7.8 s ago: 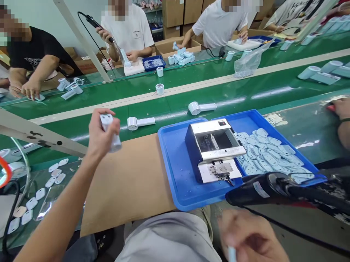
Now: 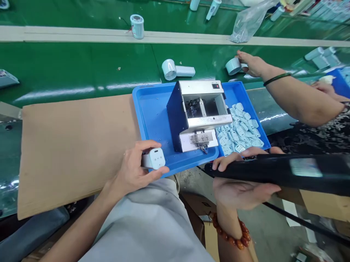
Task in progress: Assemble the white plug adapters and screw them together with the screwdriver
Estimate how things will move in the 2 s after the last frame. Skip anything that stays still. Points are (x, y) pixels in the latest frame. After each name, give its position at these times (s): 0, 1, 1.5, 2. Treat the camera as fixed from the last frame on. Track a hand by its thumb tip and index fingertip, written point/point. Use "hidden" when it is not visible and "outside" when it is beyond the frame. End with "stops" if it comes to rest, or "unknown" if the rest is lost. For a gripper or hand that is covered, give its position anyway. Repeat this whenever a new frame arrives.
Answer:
pale blue-white adapter body: (152, 159) (96, 60) (96, 64) (96, 64)
black electric screwdriver: (273, 171) (240, 167) stops
left hand: (168, 168)/(157, 146) (105, 71)/(105, 66) (26, 49)/(10, 34) unknown
right hand: (268, 181)/(255, 143) (221, 140)/(223, 138) unknown

